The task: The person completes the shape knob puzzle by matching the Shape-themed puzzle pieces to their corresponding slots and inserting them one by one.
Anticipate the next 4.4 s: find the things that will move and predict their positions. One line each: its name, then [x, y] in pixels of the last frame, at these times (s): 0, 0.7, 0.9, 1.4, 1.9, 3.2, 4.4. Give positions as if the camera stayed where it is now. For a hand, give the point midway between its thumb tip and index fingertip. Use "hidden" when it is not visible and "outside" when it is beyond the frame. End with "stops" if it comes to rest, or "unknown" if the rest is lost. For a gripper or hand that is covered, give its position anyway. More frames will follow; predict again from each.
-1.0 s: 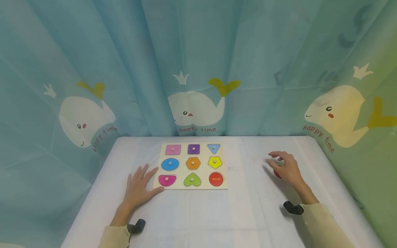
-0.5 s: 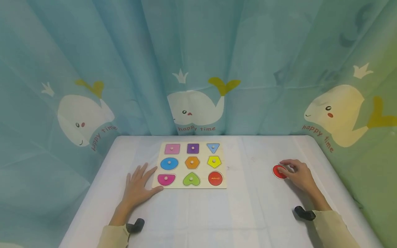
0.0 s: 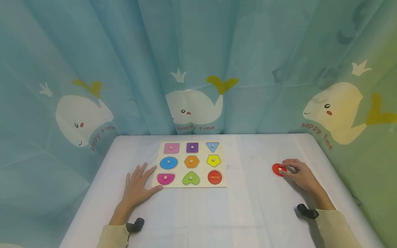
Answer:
red circle knob puzzle piece: [279, 170] [279, 170] [275, 167] [256, 164] [239, 165] [215, 178] hidden
right hand: [280, 170] [280, 170] [276, 168] [257, 165] [239, 165] [215, 179] unknown

